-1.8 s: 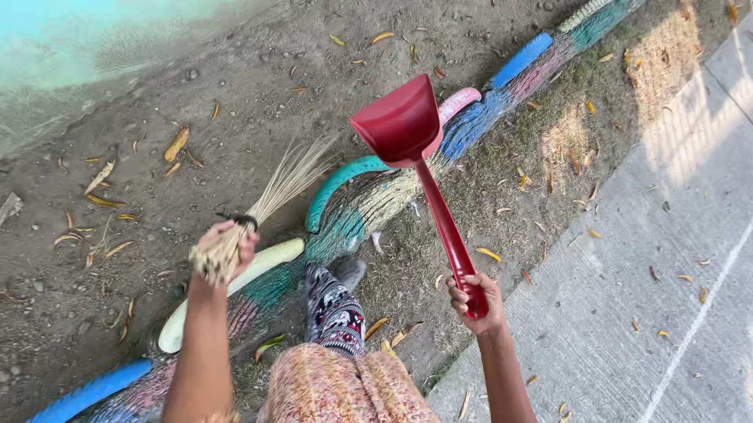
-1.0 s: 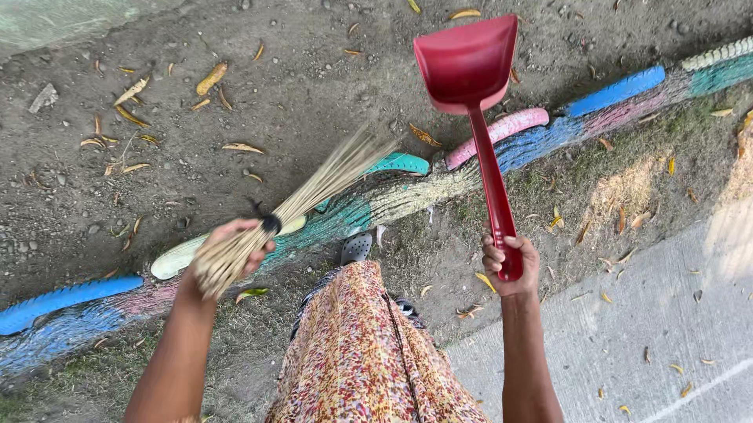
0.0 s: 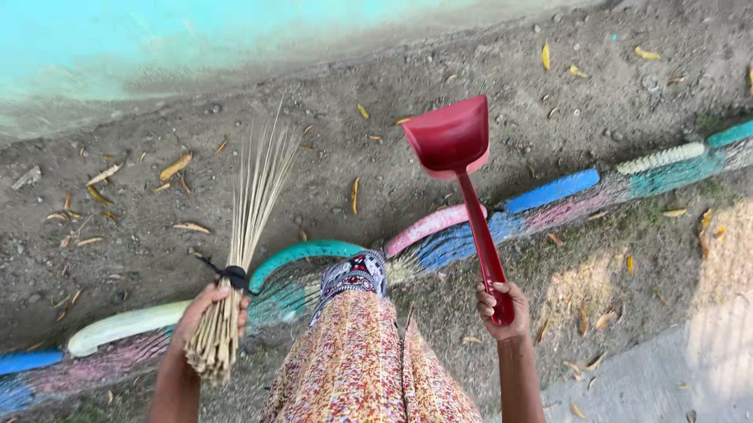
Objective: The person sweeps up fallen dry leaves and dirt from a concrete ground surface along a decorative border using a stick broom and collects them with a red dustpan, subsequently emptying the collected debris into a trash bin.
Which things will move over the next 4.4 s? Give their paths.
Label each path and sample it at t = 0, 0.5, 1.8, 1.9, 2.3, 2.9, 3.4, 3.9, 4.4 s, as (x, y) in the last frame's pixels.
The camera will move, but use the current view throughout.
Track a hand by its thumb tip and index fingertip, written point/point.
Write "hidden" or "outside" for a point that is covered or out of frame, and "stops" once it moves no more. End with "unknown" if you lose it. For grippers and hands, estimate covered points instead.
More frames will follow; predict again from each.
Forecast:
stick broom: (242, 249) (433, 158) (311, 185) (282, 195) outside outside outside outside outside
red long-handled dustpan: (460, 169) (546, 73) outside (250, 1) (79, 46) outside outside outside outside
left hand: (226, 287)/(237, 288) (413, 175)/(416, 181) (357, 182)/(344, 192) (335, 184)/(324, 196) (156, 195)/(140, 215) outside outside outside outside
right hand: (499, 284)/(483, 275) (561, 203)/(546, 199) (367, 25)/(373, 37) (341, 29)/(348, 41) (234, 41)/(248, 52) (46, 6)/(69, 23) outside outside outside

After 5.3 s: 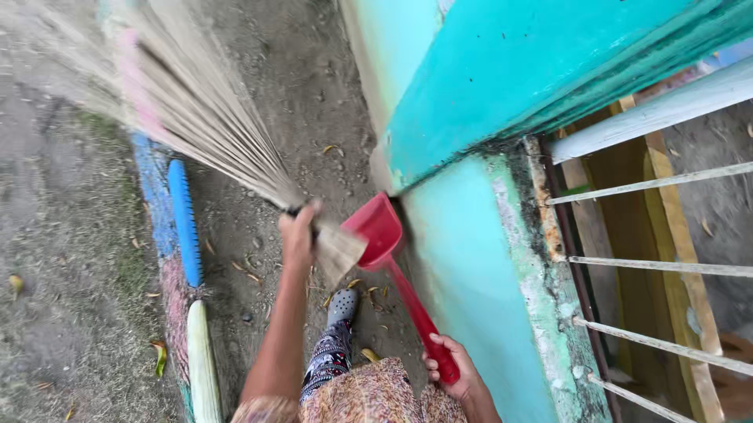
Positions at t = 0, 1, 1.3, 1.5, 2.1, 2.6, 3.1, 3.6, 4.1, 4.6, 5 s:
stick broom: (229, 147) (171, 342) (137, 343) (159, 311) (254, 331) (134, 290) (297, 130) (261, 158) (201, 367) (199, 412) outside
red long-handled dustpan: (386, 256) (340, 360) (328, 368) (336, 368) (336, 368) (336, 368) (338, 261) (352, 275) (338, 321) (352, 372) (363, 410)
left hand: (314, 208)/(310, 203) (238, 419)/(240, 408) (257, 412)/(252, 376) (267, 352)/(259, 325) (301, 390)/(305, 356) (285, 322)/(266, 300) (397, 90)/(376, 76) (371, 149)/(366, 137) outside outside outside
right hand: (435, 335)/(429, 343) (393, 320)/(379, 325) (394, 342)/(403, 324) (410, 345)/(406, 337) outside (331, 360)/(368, 302) (381, 319)/(369, 336) (385, 322)/(376, 328) (369, 364)/(360, 363) outside outside

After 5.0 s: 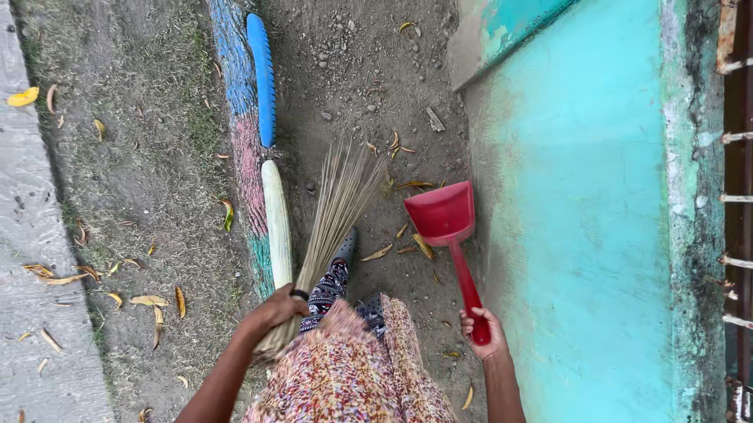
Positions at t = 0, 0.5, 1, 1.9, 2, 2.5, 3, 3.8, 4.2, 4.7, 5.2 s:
stick broom: (324, 241) (359, 235) (362, 53) (381, 156) (394, 210) (429, 301) (394, 342) (384, 403) (398, 399) (369, 345) outside
red long-handled dustpan: (449, 237) (453, 265) (453, 257) (464, 318) (468, 333) (479, 383) (488, 393) outside outside outside outside
pile of dry yellow leaves: (398, 206) (419, 207) (422, 219) (422, 219) (422, 219) (416, 272) (437, 285) (453, 333) (439, 334) (476, 375) outside
left hand: (308, 291)/(298, 269) (343, 284)/(331, 255) (357, 117)/(345, 91) (357, 205)/(354, 174) (365, 248)/(366, 211) (409, 337)/(403, 317) (356, 380)/(353, 350) outside/(355, 403) outside/(382, 413) (376, 392)/(357, 367) outside
right hand: (475, 303)/(463, 305) (469, 332)/(460, 329) (450, 338)/(437, 343) (452, 392)/(441, 385) (462, 405)/(451, 398) outside/(471, 414) outside outside outside outside outside

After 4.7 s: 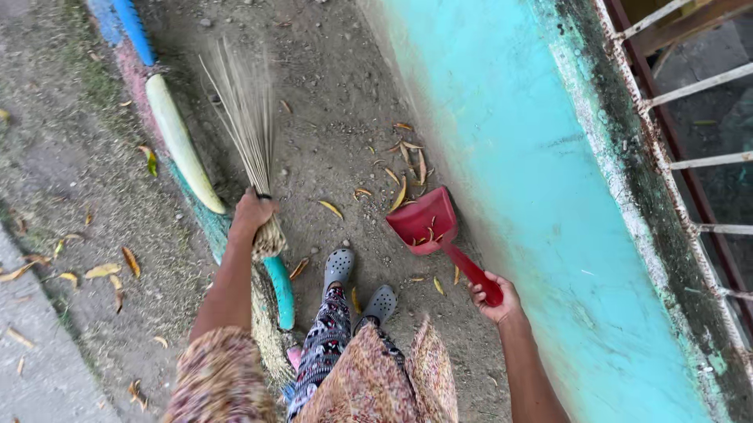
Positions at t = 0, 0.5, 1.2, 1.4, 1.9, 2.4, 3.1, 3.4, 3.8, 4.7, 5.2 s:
stick broom: (255, 159) (374, 286) (397, 254) (388, 318) (392, 269) (332, 239) (324, 336) (402, 360) (409, 390) outside outside
red long-handled dustpan: (439, 237) (450, 248) (457, 267) (459, 272) (453, 278) (447, 294) (468, 331) (487, 342) (491, 350) (481, 408) outside
pile of dry yellow leaves: (400, 179) (445, 227) (445, 258) (447, 259) (439, 264) (433, 280) (450, 313) (469, 324) (468, 329) (466, 385) (475, 410)
left hand: (280, 209)/(258, 196) (346, 339)/(345, 305) (378, 297)/(370, 276) (355, 365)/(354, 335) (377, 311)/(372, 294) (322, 305)/(314, 279) (332, 394)/(312, 361) (397, 416)/(382, 385) outside/(401, 422) outside outside
right hand: (486, 273)/(469, 274) (476, 266)/(461, 267) (488, 301)/(471, 297) (480, 295)/(466, 293) (477, 307)/(462, 308) (480, 329)/(466, 328) (508, 355)/(492, 353) (519, 355)/(503, 358) (525, 372)/(509, 372) outside outside

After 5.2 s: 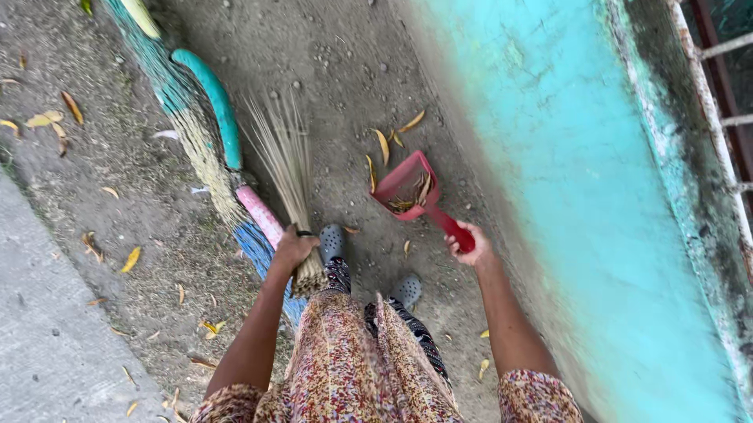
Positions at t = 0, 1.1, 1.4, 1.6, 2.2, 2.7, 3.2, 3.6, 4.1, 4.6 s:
stick broom: (294, 194) (374, 244) (367, 180) (393, 211) (348, 242) (388, 301) (531, 418) (538, 396) (550, 394) (410, 307)
red long-handled dustpan: (422, 202) (439, 207) (441, 222) (444, 222) (454, 250) (504, 352) outside outside outside outside
pile of dry yellow leaves: (412, 196) (438, 191) (434, 210) (436, 210) (456, 233) (514, 339) outside outside outside outside
left hand: (319, 246)/(297, 227) (334, 303)/(336, 270) (349, 230)/(343, 203) (362, 248)/(366, 222) (303, 281)/(302, 243) (400, 300)/(394, 312) (508, 414)/(498, 406) (546, 375)/(535, 364) (565, 369)/(560, 359) (429, 310)/(426, 299)
right hand: (457, 217)/(443, 223) (465, 234)/(449, 231) (464, 252)/(449, 249) (464, 250)/(449, 247) (441, 344)/(435, 337) outside outside outside outside (294, 378)/(310, 370)

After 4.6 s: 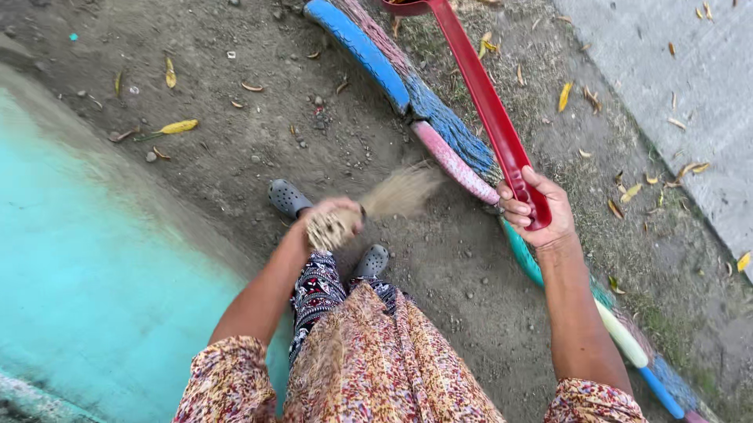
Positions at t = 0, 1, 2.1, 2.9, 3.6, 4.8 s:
stick broom: (371, 206) (172, 75) (125, 52) outside outside outside
red long-handled dustpan: (447, 24) outside outside outside outside outside
pile of dry yellow leaves: (404, 2) outside outside outside outside outside
left hand: (350, 208)/(355, 218) (137, 82)/(164, 90) (21, 30)/(46, 43) outside outside outside
right hand: (531, 171)/(505, 168) (422, 34)/(394, 37) outside outside outside outside

